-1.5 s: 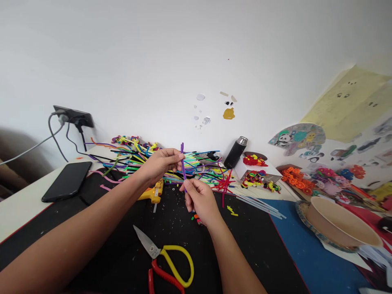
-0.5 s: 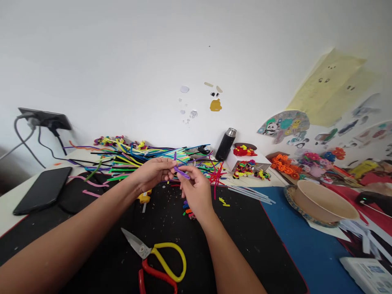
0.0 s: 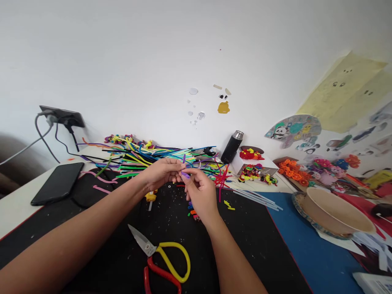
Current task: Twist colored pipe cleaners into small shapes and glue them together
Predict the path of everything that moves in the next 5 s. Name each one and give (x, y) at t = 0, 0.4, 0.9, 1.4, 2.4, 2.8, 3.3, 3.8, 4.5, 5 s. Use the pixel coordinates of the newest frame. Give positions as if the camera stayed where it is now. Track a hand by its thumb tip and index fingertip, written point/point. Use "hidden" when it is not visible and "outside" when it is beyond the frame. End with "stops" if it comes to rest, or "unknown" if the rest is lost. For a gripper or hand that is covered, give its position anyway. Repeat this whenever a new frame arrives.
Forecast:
purple pipe cleaner: (185, 171) (186, 167) (184, 168) (184, 170) (178, 176) (181, 183) (183, 186) (185, 184) (188, 174) (188, 173)
left hand: (187, 166)/(183, 171) (187, 164)/(182, 169) (186, 163)/(179, 168) (189, 167)/(182, 173) (186, 173)/(182, 177) (189, 180)/(183, 185) (192, 179)/(188, 185) (197, 176)/(190, 185) (191, 169)/(187, 171) (191, 166)/(185, 169)
right hand: (184, 174)/(181, 173) (186, 172)/(185, 177) (182, 175)/(185, 181) (181, 177)/(184, 184) (191, 170)/(189, 174) (191, 169)/(191, 175) stops

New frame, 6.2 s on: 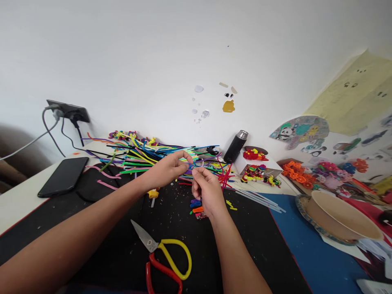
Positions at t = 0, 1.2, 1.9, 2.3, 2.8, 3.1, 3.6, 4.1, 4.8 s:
left hand: (191, 167)/(191, 165) (190, 173)/(196, 167) (193, 168)/(192, 174) (188, 170)/(179, 179) (189, 165)/(183, 169) (189, 164)/(181, 168) (190, 166)/(181, 168) (187, 167)/(194, 164) (188, 157)/(187, 166)
right hand: (193, 168)/(193, 174) (187, 172)/(189, 178) (192, 170)/(193, 177) (191, 170)/(192, 177) (193, 169)/(194, 176) (193, 169)/(194, 176) (189, 171)/(186, 179) (197, 168)/(193, 181) (189, 172)/(186, 184)

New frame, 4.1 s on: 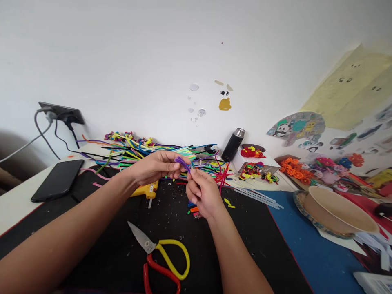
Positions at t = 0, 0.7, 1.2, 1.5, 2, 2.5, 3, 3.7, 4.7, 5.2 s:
purple pipe cleaner: (183, 163) (180, 168) (182, 164) (183, 163) (183, 163) (179, 156) (184, 165) (185, 167) (185, 168) (187, 170)
left hand: (182, 166)/(189, 164) (183, 156)/(182, 165) (186, 165)/(188, 168) (191, 166)/(184, 174) (185, 164)/(184, 166) (181, 152)/(177, 155) (184, 161)/(183, 162) (186, 167)/(182, 168) (185, 173)/(181, 173) (189, 178)/(183, 176)
right hand: (192, 167)/(188, 180) (184, 171)/(182, 183) (188, 168)/(185, 181) (186, 168)/(180, 179) (188, 168)/(186, 182) (192, 165)/(185, 172) (186, 169)/(186, 168) (185, 171)/(183, 171) (185, 173)/(190, 180) (187, 175)/(192, 181)

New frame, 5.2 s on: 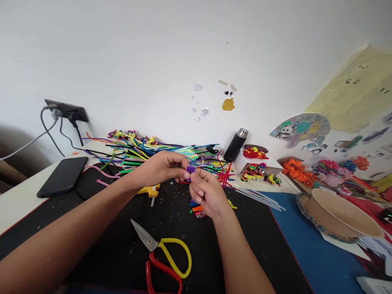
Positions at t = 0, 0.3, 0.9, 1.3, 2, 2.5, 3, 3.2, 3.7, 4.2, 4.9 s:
left hand: (193, 177)/(187, 175) (192, 180)/(194, 174) (194, 171)/(186, 169) (195, 172)/(187, 174) (196, 168)/(188, 178) (194, 167)/(187, 177) (191, 168)/(186, 177) (191, 168)/(187, 176) (186, 171)/(185, 177) (188, 172)/(180, 180) (185, 173)/(177, 181)
right hand: (191, 174)/(195, 181) (190, 176)/(192, 185) (193, 167)/(189, 180) (189, 170)/(186, 185) (195, 166)/(192, 184) (197, 165)/(193, 184) (195, 166)/(194, 184) (197, 165)/(195, 183) (194, 165)/(194, 184) (191, 167)/(191, 185) (188, 168)/(186, 185)

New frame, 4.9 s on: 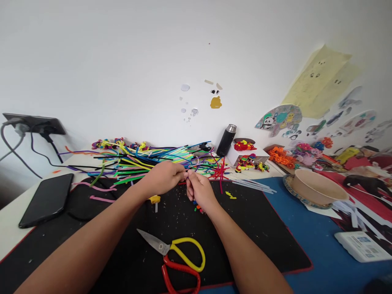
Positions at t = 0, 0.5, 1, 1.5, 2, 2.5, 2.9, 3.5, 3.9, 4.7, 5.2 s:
purple pipe cleaner: (187, 171) (192, 171) (198, 169) (196, 171) (196, 171) (198, 173) (193, 183) (201, 196) (201, 199) (197, 197) (197, 197)
left hand: (186, 174)/(179, 182) (186, 174)/(183, 178) (190, 172)/(186, 176) (192, 171)/(190, 175) (185, 174)/(187, 176) (189, 173)/(188, 179) (188, 182)/(186, 185) (194, 193)/(193, 193) (195, 194)/(194, 195) (173, 171)/(176, 165) (170, 171)/(173, 169)
right hand: (189, 169)/(189, 185) (192, 166)/(194, 183) (195, 164)/(196, 181) (196, 164)/(198, 181) (195, 166)/(195, 182) (196, 165)/(197, 183) (211, 158)/(207, 172) (204, 161)/(200, 177) (201, 162)/(198, 179) (205, 160)/(201, 176) (201, 162)/(198, 179)

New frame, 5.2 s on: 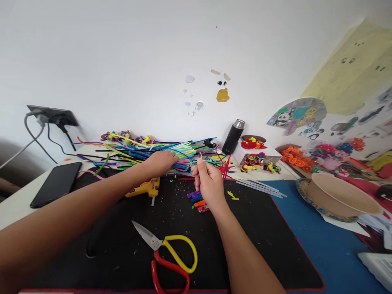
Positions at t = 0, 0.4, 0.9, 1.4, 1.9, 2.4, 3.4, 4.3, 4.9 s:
left hand: (170, 166)/(174, 164) (172, 152)/(174, 150) (171, 159)/(173, 157) (171, 152)/(172, 153) (171, 152)/(172, 153) (174, 151)/(171, 155) (176, 156)/(176, 158) (182, 145)/(181, 146) (178, 149)/(179, 148)
right hand: (199, 158)/(195, 176) (197, 159)/(194, 177) (193, 162)/(189, 179) (190, 164)/(188, 181) (185, 167)/(185, 184) (180, 172)/(180, 187) (176, 178)/(179, 188) (171, 185)/(177, 191) (169, 187)/(175, 192)

